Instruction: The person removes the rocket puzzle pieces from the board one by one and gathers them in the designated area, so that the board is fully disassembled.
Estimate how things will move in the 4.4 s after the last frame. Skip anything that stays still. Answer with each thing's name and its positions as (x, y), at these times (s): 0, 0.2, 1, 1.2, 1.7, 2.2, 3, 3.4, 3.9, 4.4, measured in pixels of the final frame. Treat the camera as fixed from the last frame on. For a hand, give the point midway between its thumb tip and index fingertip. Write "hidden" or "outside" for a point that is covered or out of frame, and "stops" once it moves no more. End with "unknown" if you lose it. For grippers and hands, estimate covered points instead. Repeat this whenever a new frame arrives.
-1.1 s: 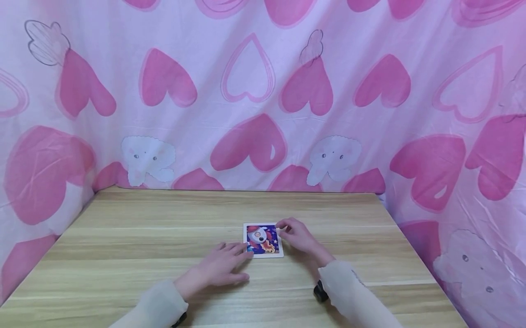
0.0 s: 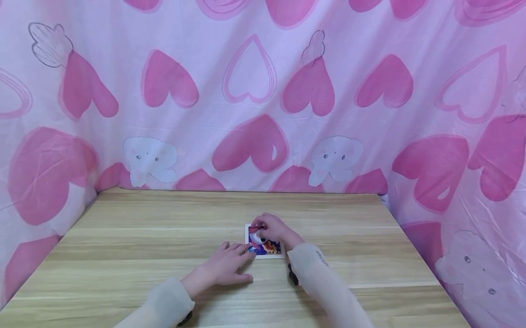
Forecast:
red-pink corner puzzle piece: (253, 231) (253, 231) (253, 231) (253, 231) (253, 231) (253, 230) (254, 228) (254, 228) (257, 224) (266, 228)
right hand: (256, 232) (255, 232) (253, 233) (253, 234) (254, 233) (254, 234) (255, 229) (254, 228) (258, 223) (268, 226)

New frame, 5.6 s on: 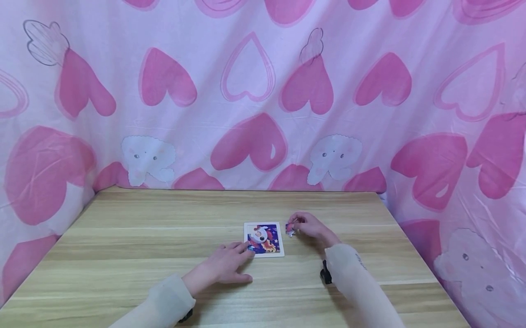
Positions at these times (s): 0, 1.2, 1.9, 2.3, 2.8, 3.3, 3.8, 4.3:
right hand: (292, 227) (274, 228) (261, 231) (261, 231) (261, 232) (261, 232) (262, 231) (262, 228)

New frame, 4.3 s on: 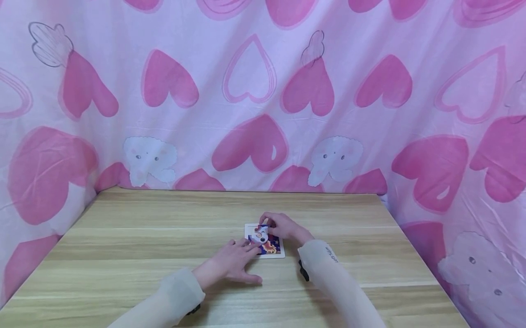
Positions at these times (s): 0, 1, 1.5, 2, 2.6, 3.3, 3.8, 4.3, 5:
white, red and blue edge puzzle piece: (264, 229) (274, 229) (289, 228) (302, 227) (309, 229) stops
right hand: (263, 229) (278, 231) (292, 231) (306, 228) (312, 228) (314, 228) (301, 228) (284, 232) (273, 232)

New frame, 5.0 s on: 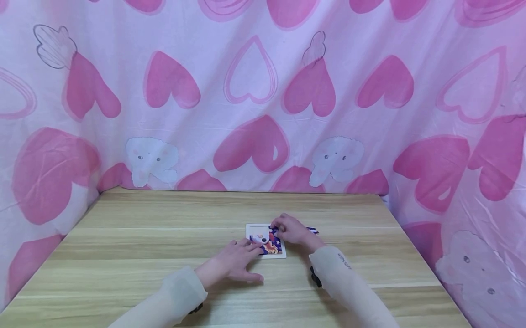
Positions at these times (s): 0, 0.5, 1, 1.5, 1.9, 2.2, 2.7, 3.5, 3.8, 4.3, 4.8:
dark blue corner puzzle piece: (274, 231) (274, 231) (274, 231) (274, 231) (274, 230) (275, 229) (275, 228) (284, 226) (294, 226) (317, 226) (329, 228)
left hand: (264, 267) (264, 265) (267, 265) (273, 261) (274, 262) (274, 262) (274, 262) (270, 267) unknown
right hand: (274, 232) (273, 232) (273, 232) (274, 232) (275, 233) (274, 232) (276, 229) (286, 225) (298, 226) (320, 225) (333, 227)

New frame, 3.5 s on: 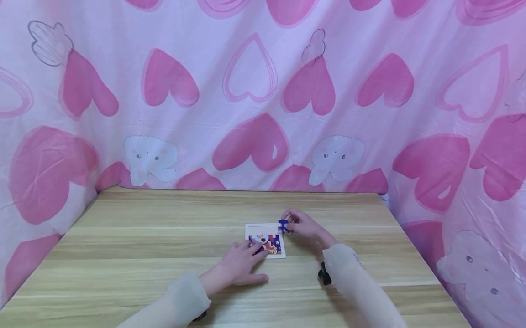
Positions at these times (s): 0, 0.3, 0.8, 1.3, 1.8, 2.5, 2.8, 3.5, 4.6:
dark blue corner puzzle piece: (284, 225) (294, 225) (317, 225) (328, 227) stops
right hand: (286, 225) (297, 225) (320, 224) (332, 226) (334, 226) (329, 224) (316, 224) (278, 227) (259, 240)

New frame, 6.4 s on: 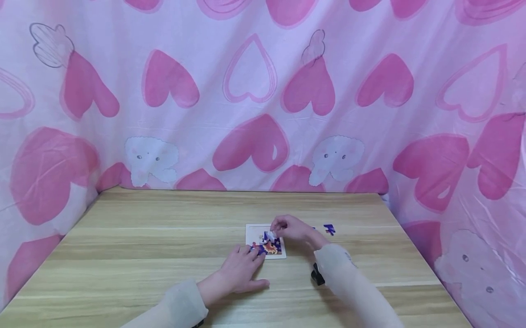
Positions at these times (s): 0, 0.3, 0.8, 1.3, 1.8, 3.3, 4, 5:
blue and white edge puzzle piece: (269, 236) (283, 240) (296, 246) stops
rocket window center puzzle piece: (265, 240) (265, 240) (265, 240) (265, 240) (265, 240) (265, 238) (267, 237) (282, 240)
right hand: (274, 234) (286, 238) (301, 246) (299, 242) (280, 238) (267, 239) (270, 235) (286, 239)

